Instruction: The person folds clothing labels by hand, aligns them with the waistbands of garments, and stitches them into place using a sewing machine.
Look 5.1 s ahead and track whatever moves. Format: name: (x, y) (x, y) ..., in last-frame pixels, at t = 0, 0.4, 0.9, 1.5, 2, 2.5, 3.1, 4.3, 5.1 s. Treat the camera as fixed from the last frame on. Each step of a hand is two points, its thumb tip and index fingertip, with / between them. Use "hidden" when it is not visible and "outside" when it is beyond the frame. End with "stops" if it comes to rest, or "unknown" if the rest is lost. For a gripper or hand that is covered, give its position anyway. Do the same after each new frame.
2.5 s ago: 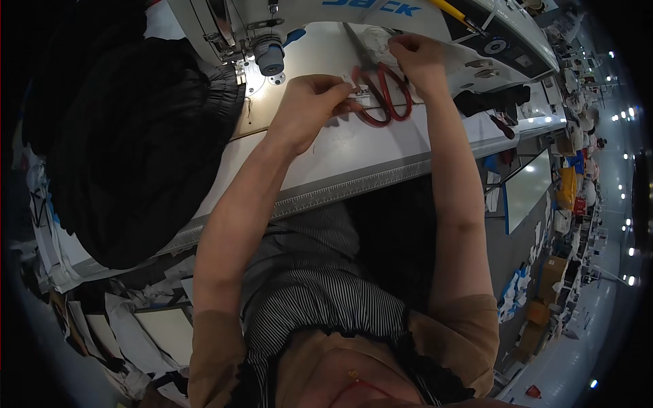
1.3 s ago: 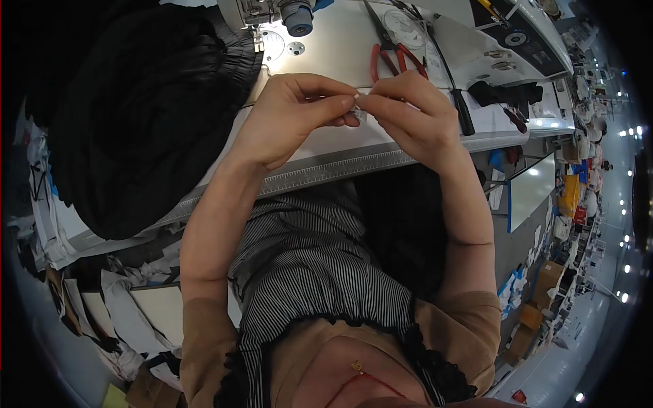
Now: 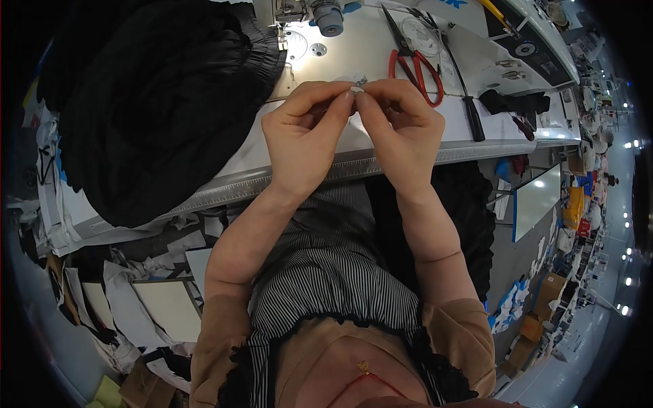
black garment with elastic waistband: (168, 107) (168, 107) (168, 107) (168, 107) (168, 107) (171, 101) (182, 98) (187, 95) (185, 103)
small white clothing label: (357, 87) (356, 94) (345, 99) (341, 94) (331, 102) (293, 80) stops
left hand: (345, 98)/(350, 84) (340, 102)/(343, 87) (335, 102)/(339, 92) (333, 108)/(337, 91) (317, 109)/(322, 96) (256, 110)/(253, 80) (255, 115)/(263, 98) (265, 118)/(268, 109) (267, 108)/(282, 85)
right hand: (361, 101)/(364, 93) (372, 104)/(372, 97) (358, 110)/(354, 105) (350, 104)/(348, 100) (333, 109)/(337, 100) (301, 74)/(307, 74) (300, 76)/(304, 76) (305, 76)/(312, 76) (301, 76)/(306, 73)

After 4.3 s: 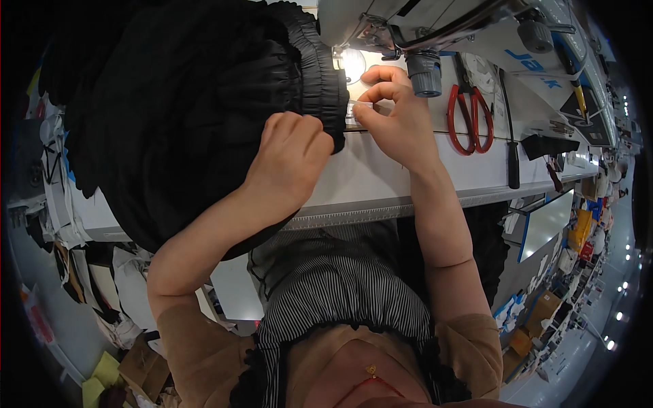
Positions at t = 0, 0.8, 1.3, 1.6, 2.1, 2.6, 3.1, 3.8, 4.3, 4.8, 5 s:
black garment with elastic waistband: (219, 112) (217, 131) (214, 120) (207, 104) (197, 104) (196, 108) (192, 116) (196, 145) (220, 154) (315, 299) (414, 323)
small white clothing label: (352, 111) (351, 106) (348, 91) (345, 74) (339, 64) (341, 63) (345, 68) (339, 110) hidden hidden hidden
left hand: (316, 155)/(320, 147) (317, 142)/(339, 119) (321, 127)/(339, 102) (323, 111)/(337, 84) (322, 107)/(334, 80) (326, 103)/(333, 85) (319, 109)/(331, 83) (309, 146)/(321, 117) (179, 116)/(162, 79) (253, 245)/(287, 199) (321, 289)/(344, 238)
right hand: (362, 106)/(369, 106) (357, 105)/(363, 100) (366, 124)/(355, 95) (358, 105)/(352, 79) (358, 104)/(350, 73) (376, 70)/(357, 64) (360, 90)/(358, 69) (360, 125)/(345, 110) (316, 154)/(335, 123) (301, 332)/(301, 299) (427, 355)/(411, 341)

